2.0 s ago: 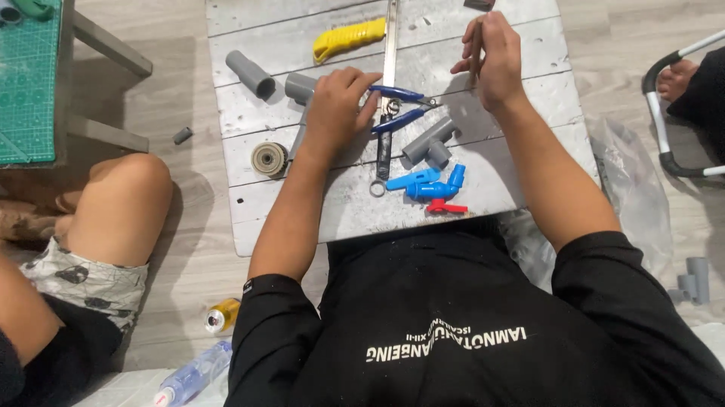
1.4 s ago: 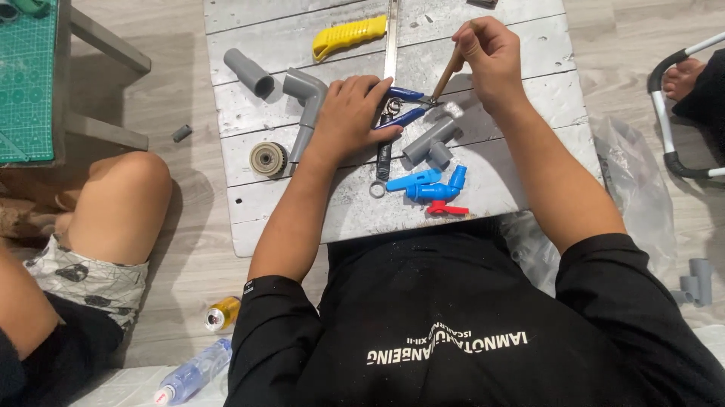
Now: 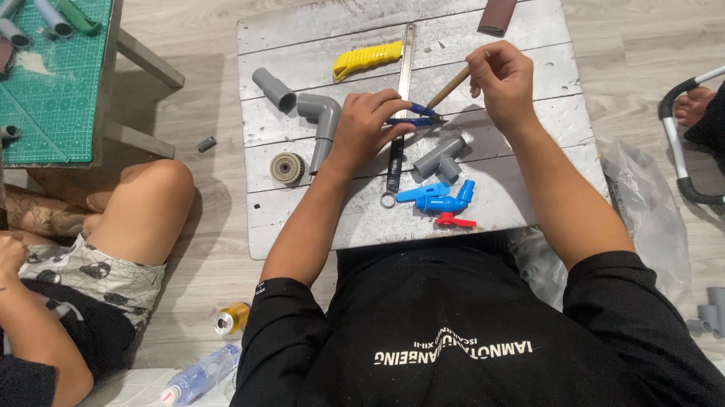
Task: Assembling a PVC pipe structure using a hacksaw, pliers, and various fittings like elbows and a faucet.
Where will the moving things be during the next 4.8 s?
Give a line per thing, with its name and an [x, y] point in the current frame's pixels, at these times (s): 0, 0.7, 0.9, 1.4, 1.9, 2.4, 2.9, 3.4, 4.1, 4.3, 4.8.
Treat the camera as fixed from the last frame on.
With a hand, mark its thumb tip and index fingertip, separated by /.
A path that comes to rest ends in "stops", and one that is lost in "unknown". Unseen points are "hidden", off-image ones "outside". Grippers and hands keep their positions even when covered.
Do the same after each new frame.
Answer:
brown wooden stick: [451, 86] [436, 98] [435, 100] [437, 105] [443, 85] [441, 82] [433, 91] [422, 99] [418, 103] [420, 99] [422, 97]
blue-handled cutting pliers: [417, 115] [407, 102] stops
left hand: [417, 131]/[409, 107] [409, 131]/[400, 94] [406, 129]/[398, 99] [409, 135]/[407, 126] [410, 118]/[407, 110] [406, 114]/[409, 94] [408, 116]/[403, 96] stops
right hand: [470, 61]/[472, 61] [454, 73]/[452, 72] [453, 76]/[452, 75] [451, 74]/[449, 80] [469, 61]/[463, 61] [473, 63]/[465, 63] [463, 73]/[461, 67] [442, 86]/[441, 84] [438, 90]/[437, 88] [435, 98]/[434, 87] [444, 100]/[440, 85]

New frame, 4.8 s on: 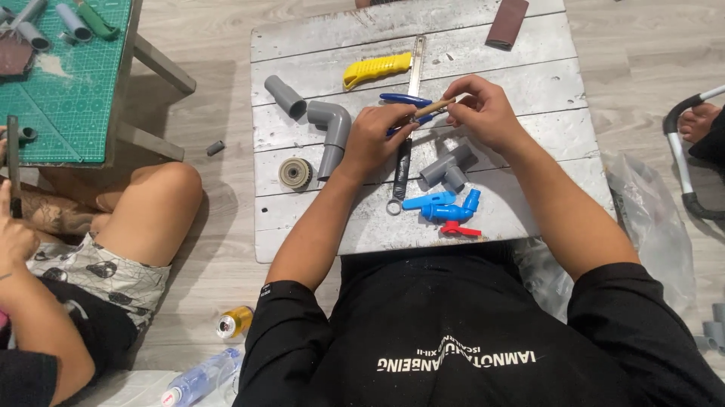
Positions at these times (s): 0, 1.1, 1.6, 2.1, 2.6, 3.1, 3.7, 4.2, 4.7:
brown wooden stick: [431, 109] [425, 104] [422, 102] [411, 108] [420, 110] stops
right hand: [452, 112]/[448, 97] [465, 84]/[455, 80] [459, 94]/[450, 100] [456, 100]/[449, 91] [444, 115]/[439, 108] [435, 122]/[432, 108] [443, 121]/[441, 101] [448, 116]/[446, 105] [441, 120]/[438, 95]

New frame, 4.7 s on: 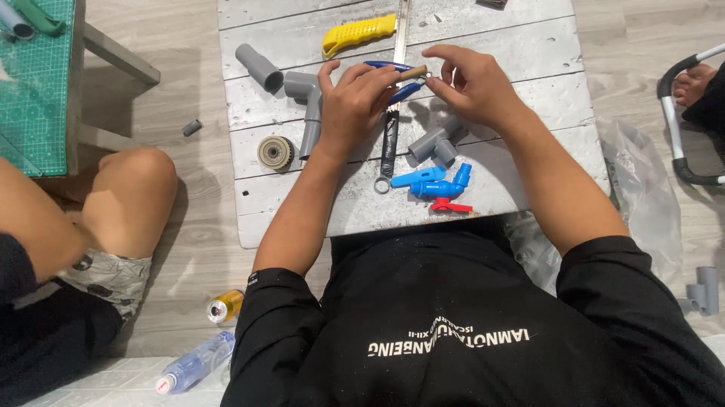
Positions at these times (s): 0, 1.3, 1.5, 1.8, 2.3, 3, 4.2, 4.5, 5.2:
brown wooden stick: [406, 75] [405, 71] [406, 75] [407, 73] [404, 75] [409, 81] [440, 52] [448, 43] [423, 70]
left hand: [396, 90]/[399, 76] [392, 89]/[397, 73] [392, 90]/[395, 76] [394, 92]/[397, 75] [393, 92]/[398, 75] [399, 96]/[403, 83] [417, 94]/[418, 79] [392, 82]/[387, 64] [403, 91]/[405, 65]
right hand: [429, 83]/[425, 54] [430, 88]/[427, 56] [435, 80]/[454, 101] [430, 82]/[427, 57] [424, 88]/[423, 54] [421, 91]/[420, 80] [406, 102]/[419, 102] [436, 63]/[437, 55] [431, 75]/[428, 66]

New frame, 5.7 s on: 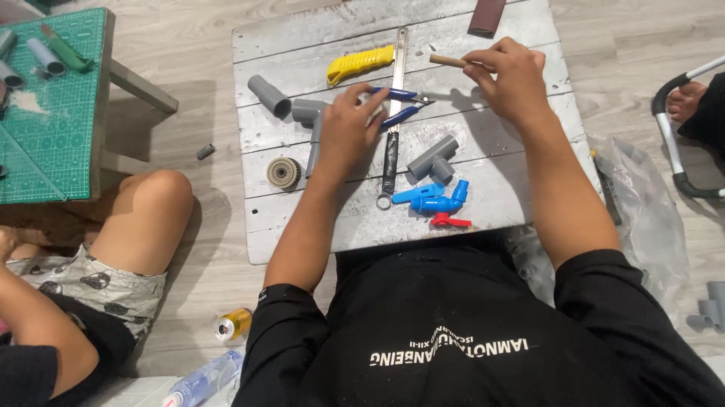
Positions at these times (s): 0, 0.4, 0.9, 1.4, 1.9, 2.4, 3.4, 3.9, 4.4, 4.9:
left hand: [386, 111]/[388, 89] [229, 150]/[226, 123] [258, 281]/[269, 277] [403, 282]/[429, 266] [421, 285]/[451, 279] [415, 287]/[456, 289] outside outside outside [469, 390]/[464, 393]

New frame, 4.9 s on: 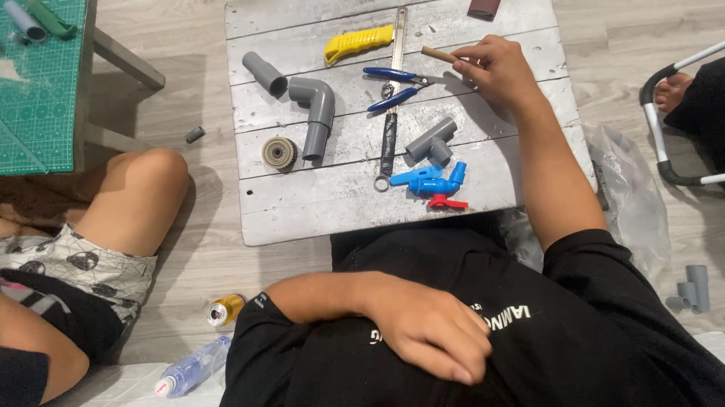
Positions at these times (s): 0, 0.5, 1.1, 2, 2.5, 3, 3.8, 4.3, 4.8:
left hand: [465, 376]/[459, 380] [426, 260]/[421, 263] [411, 237]/[417, 237] [387, 252]/[384, 247] [357, 269]/[382, 239] [409, 95]/[413, 73] [395, 100]/[383, 92] [389, 98]/[384, 97] [390, 97]/[382, 98]

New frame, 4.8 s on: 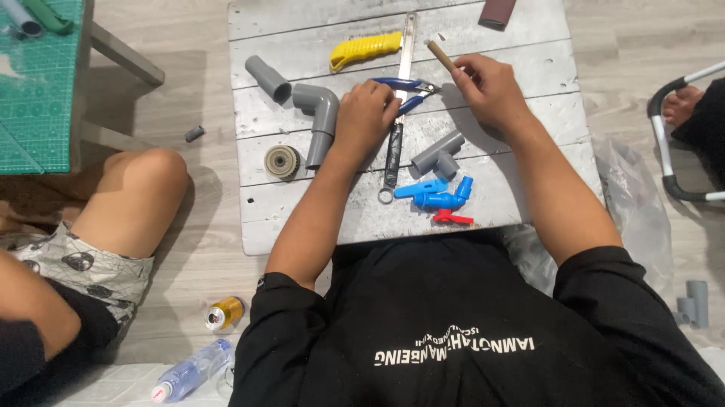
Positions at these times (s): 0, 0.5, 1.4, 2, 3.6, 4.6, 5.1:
brown wooden stick: [445, 60] [436, 68] [435, 65] [464, 41] hidden hidden [514, 48]
blue-handled cutting pliers: [409, 93] [409, 93] [409, 93] [409, 93] [409, 93] [411, 83] [437, 85]
left hand: [396, 101]/[389, 102] [395, 103]/[398, 87] [393, 105]/[404, 90] [390, 98]/[401, 85] [407, 76]/[405, 66] [428, 100]/[435, 72] [436, 109]/[425, 69]
right hand: [458, 76]/[455, 67] [450, 80]/[449, 73] [452, 79]/[448, 69] [461, 66]/[471, 57] unknown

